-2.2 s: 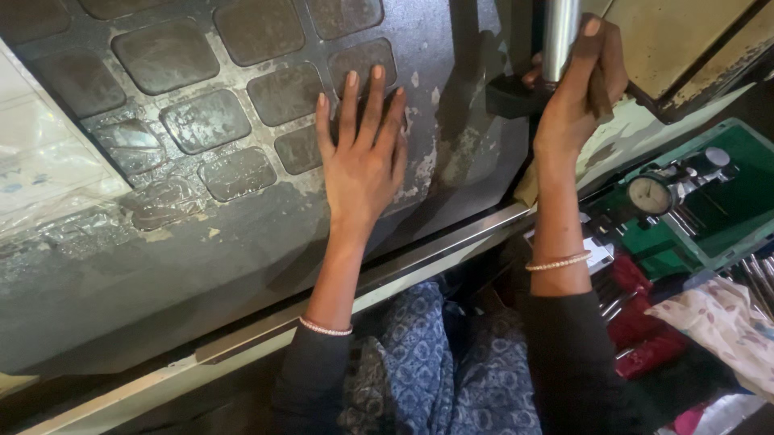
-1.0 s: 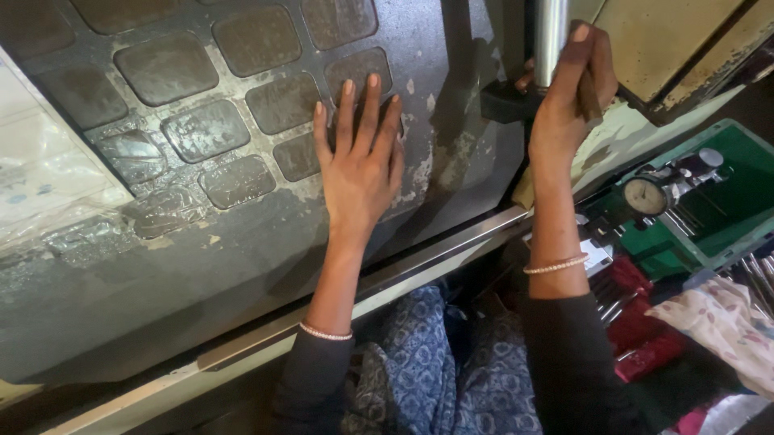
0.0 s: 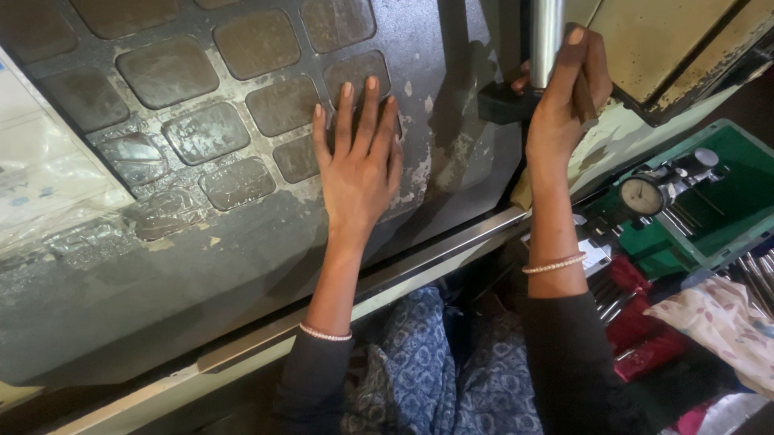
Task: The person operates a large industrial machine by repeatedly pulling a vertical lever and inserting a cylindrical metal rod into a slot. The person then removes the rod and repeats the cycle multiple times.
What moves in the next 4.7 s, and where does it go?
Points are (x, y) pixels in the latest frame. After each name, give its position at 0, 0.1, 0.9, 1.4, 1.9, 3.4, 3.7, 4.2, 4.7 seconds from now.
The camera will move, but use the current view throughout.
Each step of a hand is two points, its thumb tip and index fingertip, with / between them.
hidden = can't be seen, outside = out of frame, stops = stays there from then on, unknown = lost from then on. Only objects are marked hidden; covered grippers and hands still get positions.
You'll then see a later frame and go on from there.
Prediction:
grey sliding machine door with steel handle: (300, 157) (300, 157) (300, 157) (300, 157) (300, 157) (293, 167) (238, 190) outside outside
cylindrical metal rod: (582, 97) (581, 97) (580, 98) (578, 98) (576, 97) (570, 100) (512, 133) (389, 206) (259, 232)
left hand: (393, 138)/(388, 102) (393, 138)/(389, 102) (392, 141)/(389, 104) (390, 142)/(389, 106) (390, 142)/(387, 104) (543, 8)/outside (515, 8)/(491, 5) (281, 109)/(250, 101) outside
right hand: (578, 44)/(550, 53) (579, 43)/(551, 54) (575, 42)/(550, 50) (576, 44)/(548, 47) (574, 43)/(548, 52) (566, 55)/(547, 55) (503, 99)/(496, 79) (368, 180)/(354, 174) (228, 223)/(231, 199)

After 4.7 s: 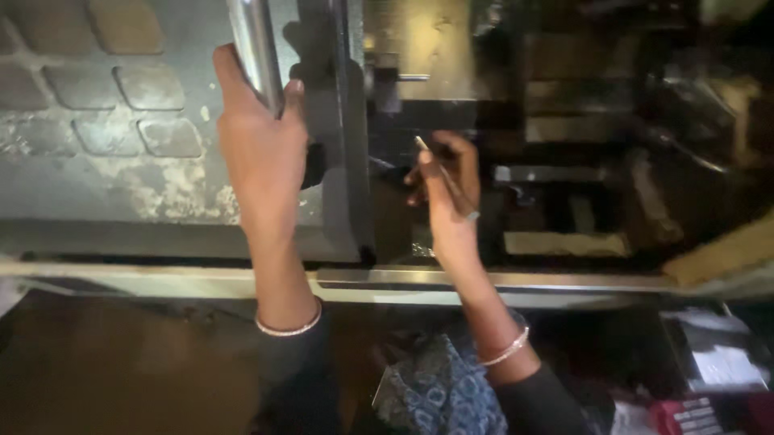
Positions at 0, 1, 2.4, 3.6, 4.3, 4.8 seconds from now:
grey sliding machine door with steel handle: (106, 135) (94, 117) stops
cylindrical metal rod: (445, 178) (423, 109) (422, 86) (409, 82) stops
cylindrical metal rod: (409, 77) (405, 79) (420, 121) (443, 101) (440, 110) (438, 110)
left hand: (292, 79)/(235, 39) (383, 84)/(384, 63) (387, 78)/(385, 56) (384, 71)/(382, 56) (383, 70)/(381, 54) (387, 78)/(385, 55)
right hand: (429, 160)/(434, 143) (423, 74)/(414, 85) (417, 74)/(409, 94) (429, 84)/(432, 82) stops

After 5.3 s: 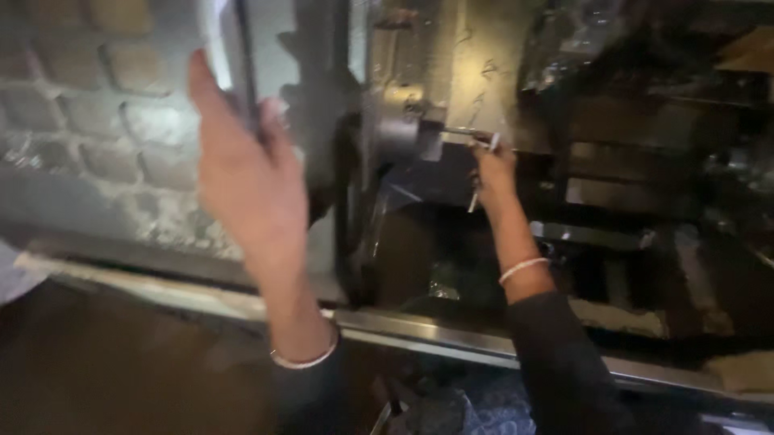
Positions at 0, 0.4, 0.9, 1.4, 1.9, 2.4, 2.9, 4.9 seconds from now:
grey sliding machine door with steel handle: (111, 163) (111, 169) (219, 181) (380, 203) (489, 205) (550, 203) (544, 201) (528, 196)
cylindrical metal rod: (483, 173) (471, 186) (515, 211) (752, 276) outside outside outside outside
left hand: (270, 111)/(192, 65) (278, 110)/(221, 86) (429, 138)/(396, 120) (718, 193)/(662, 112) outside outside outside outside
right hand: (473, 147)/(475, 139) (461, 152)/(465, 152) (499, 169)/(506, 169) (753, 211)/(761, 239) outside outside outside outside

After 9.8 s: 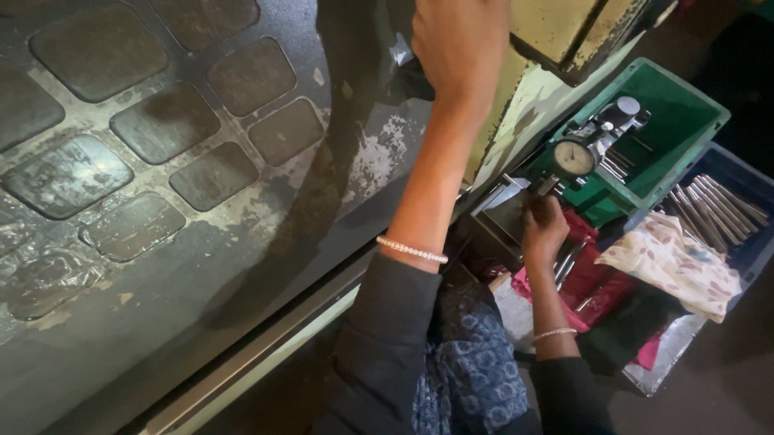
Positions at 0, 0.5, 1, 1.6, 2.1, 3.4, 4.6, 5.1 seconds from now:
cylindrical metal rod: (544, 188) (545, 196) (542, 190) (543, 191) (551, 205) (555, 248) (517, 239) (496, 250)
flat metal snap gauge: hidden hidden hidden hidden hidden hidden (481, 259) (466, 277)
left hand: outside outside outside outside outside (492, 213)/(457, 188) (474, 240)/(490, 251) (471, 250)/(479, 262)
right hand: (527, 205)/(535, 203) (528, 209)/(535, 207) (526, 208)/(533, 204) (528, 209)/(535, 202) (537, 216)/(540, 207) (528, 233)/(526, 238) (530, 237)/(523, 234) (509, 257)/(508, 248)

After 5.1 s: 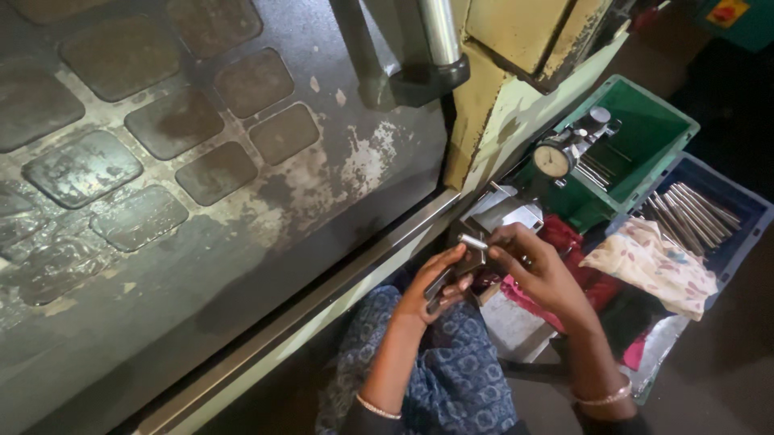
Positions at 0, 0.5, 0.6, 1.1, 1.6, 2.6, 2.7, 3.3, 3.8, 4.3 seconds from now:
cylindrical metal rod: (481, 247) (473, 259) (478, 262) (500, 254) (579, 231) (480, 263) (468, 267) (463, 268) stops
flat metal snap gauge: (453, 273) (443, 280) (449, 281) (465, 264) (435, 254) (461, 234) stops
left hand: (458, 247)/(466, 258) (452, 257)/(463, 264) (457, 259)/(468, 265) (473, 242)/(485, 252) (439, 227)/(450, 240) (456, 215)/(462, 226) (458, 216)/(464, 229) (459, 211)/(464, 224) stops
right hand: (493, 253)/(492, 245) (488, 262)/(484, 267) (492, 261)/(488, 269) (496, 262)/(489, 253) (540, 236)/(537, 242) (493, 278)/(491, 258) (483, 285)/(488, 259) (477, 288)/(481, 269) (474, 278)/(472, 288) (462, 299)/(474, 287)

